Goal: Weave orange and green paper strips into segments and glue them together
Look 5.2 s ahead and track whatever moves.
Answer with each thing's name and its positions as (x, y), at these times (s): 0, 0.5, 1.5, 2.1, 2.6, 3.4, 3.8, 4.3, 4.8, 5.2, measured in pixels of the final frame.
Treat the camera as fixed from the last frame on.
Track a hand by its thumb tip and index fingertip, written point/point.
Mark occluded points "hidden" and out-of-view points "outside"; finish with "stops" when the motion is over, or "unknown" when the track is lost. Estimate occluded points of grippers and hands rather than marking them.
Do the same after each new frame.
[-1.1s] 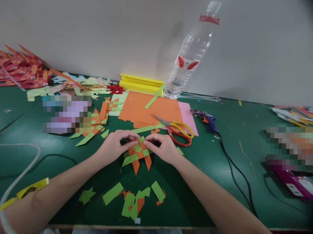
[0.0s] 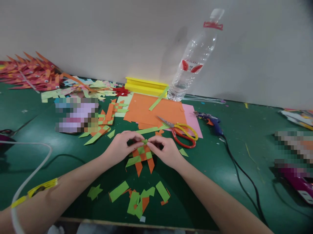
orange and green woven paper piece: (142, 154) (142, 155) (140, 151) (140, 153) (137, 147) stops
left hand: (143, 143)/(143, 142) (143, 144)/(144, 140) (143, 141)/(143, 137) (143, 143)/(143, 138) (138, 138)/(137, 135) (133, 132)/(134, 133) (130, 130)/(132, 131) (137, 135)/(136, 137) (138, 137)/(129, 143) (137, 137)/(131, 142)
right hand: (148, 144)/(147, 146) (148, 144)/(147, 146) (146, 146)/(149, 152) (146, 147)/(150, 152) (152, 141)/(151, 145) (197, 117)/(195, 118) (186, 121)/(184, 120) (155, 126)/(151, 124) (108, 100)/(108, 101) (103, 100)/(103, 101)

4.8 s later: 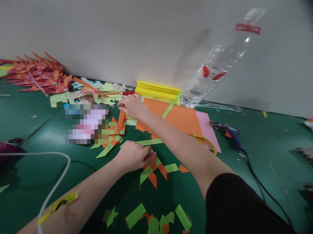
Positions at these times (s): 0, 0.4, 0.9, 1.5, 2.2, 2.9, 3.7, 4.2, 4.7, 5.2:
left hand: (153, 151)/(142, 156) (151, 150)/(144, 155) (148, 146)/(142, 152) (147, 139)/(147, 141) (156, 151)/(157, 152) (155, 152)/(157, 152) (157, 154)/(158, 155) stops
right hand: (120, 108)/(119, 109) (113, 105)/(113, 107) (109, 102)/(109, 105) (157, 144)/(155, 143) (160, 153)/(158, 153) (160, 153)/(157, 153) (159, 155)/(157, 155) stops

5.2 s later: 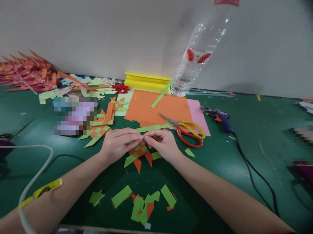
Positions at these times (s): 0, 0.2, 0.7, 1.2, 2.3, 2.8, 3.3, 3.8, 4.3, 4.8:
orange and green woven paper piece: (138, 152) (138, 152) (138, 152) (135, 150) (143, 140) (139, 145) (139, 147) (138, 148) (140, 149) (141, 149)
left hand: (141, 139)/(142, 140) (140, 138)/(142, 139) (134, 130)/(136, 131) (134, 131)/(135, 131) (137, 134)/(137, 134) (137, 135)/(138, 134) (138, 135)/(139, 135) (140, 136)/(138, 136) (141, 138)/(140, 139) (139, 135)/(139, 135)
right hand: (144, 138)/(142, 139) (144, 139)/(142, 140) (155, 131)/(149, 131) (136, 151)/(142, 140) (145, 136)/(150, 143) (142, 144)/(134, 134) (143, 144)/(137, 144) (144, 146)/(144, 151) (141, 144)/(145, 150) (143, 138)/(142, 141)

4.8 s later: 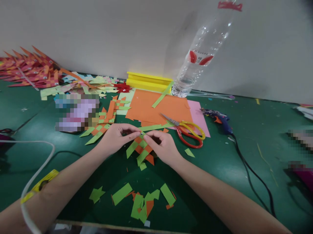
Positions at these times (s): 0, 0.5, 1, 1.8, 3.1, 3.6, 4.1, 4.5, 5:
orange and green woven paper piece: (142, 148) (141, 150) (141, 152) (141, 149) (148, 149) (145, 151) (143, 145) (140, 146) (123, 106)
left hand: (140, 134)/(140, 134) (141, 136)/(140, 139) (140, 139)/(140, 141) (140, 135)/(140, 137) (148, 152)/(157, 149) (148, 150)/(151, 142) (143, 149)/(143, 133) (141, 149)/(141, 137) (115, 97)/(112, 92)
right hand: (145, 137)/(143, 140) (145, 139)/(144, 141) (144, 140)/(143, 143) (145, 137)/(143, 134) (153, 132)/(148, 125) (168, 118)/(163, 122) (167, 118)/(162, 122) (167, 118)/(162, 122) (169, 116)/(164, 121)

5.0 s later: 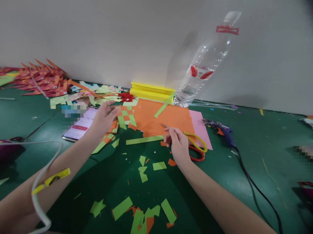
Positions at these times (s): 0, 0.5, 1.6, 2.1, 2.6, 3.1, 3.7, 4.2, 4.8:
orange paper strip: (114, 118) (114, 118) (124, 101) (134, 107) stops
left hand: (119, 109)/(116, 104) (119, 122)/(115, 114) (119, 107)/(119, 101) (116, 133)/(115, 120) (105, 136)/(107, 125) (129, 129)/(127, 120) (117, 108)/(114, 105) (117, 107)/(115, 105) (127, 114)/(126, 117)
right hand: (170, 128)/(165, 132) (169, 129)/(164, 133) (169, 129)/(164, 133) (168, 131)/(164, 132) (157, 139)/(156, 131) (157, 142)/(154, 134) (156, 143)/(152, 135) (156, 143)/(152, 135) (151, 144)/(147, 139)

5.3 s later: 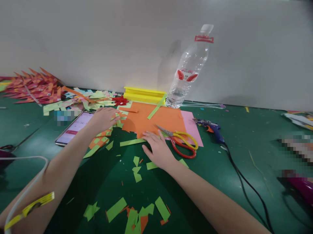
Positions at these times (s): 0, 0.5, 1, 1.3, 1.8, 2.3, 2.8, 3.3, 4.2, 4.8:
red and yellow scissors: (179, 140) (179, 140) (176, 135) (183, 130) stops
green and orange paper scraps: (137, 216) (137, 216) (137, 216) (142, 211) (135, 180) (108, 176) (105, 175) (107, 173) (75, 184) (69, 181)
left hand: (120, 117)/(120, 114) (124, 128)/(124, 122) (131, 151)/(134, 142) outside/(167, 213) (147, 188)/(157, 171) (145, 191)/(148, 168) (197, 189)/(193, 165) (151, 174)/(153, 155) (156, 169)/(150, 144) (124, 166)/(119, 145)
right hand: (144, 146)/(141, 141) (163, 138)/(162, 137) (184, 140)/(186, 137) (188, 133)/(191, 130) (187, 135)/(186, 130) (180, 136)/(179, 131) (183, 137)/(181, 133) stops

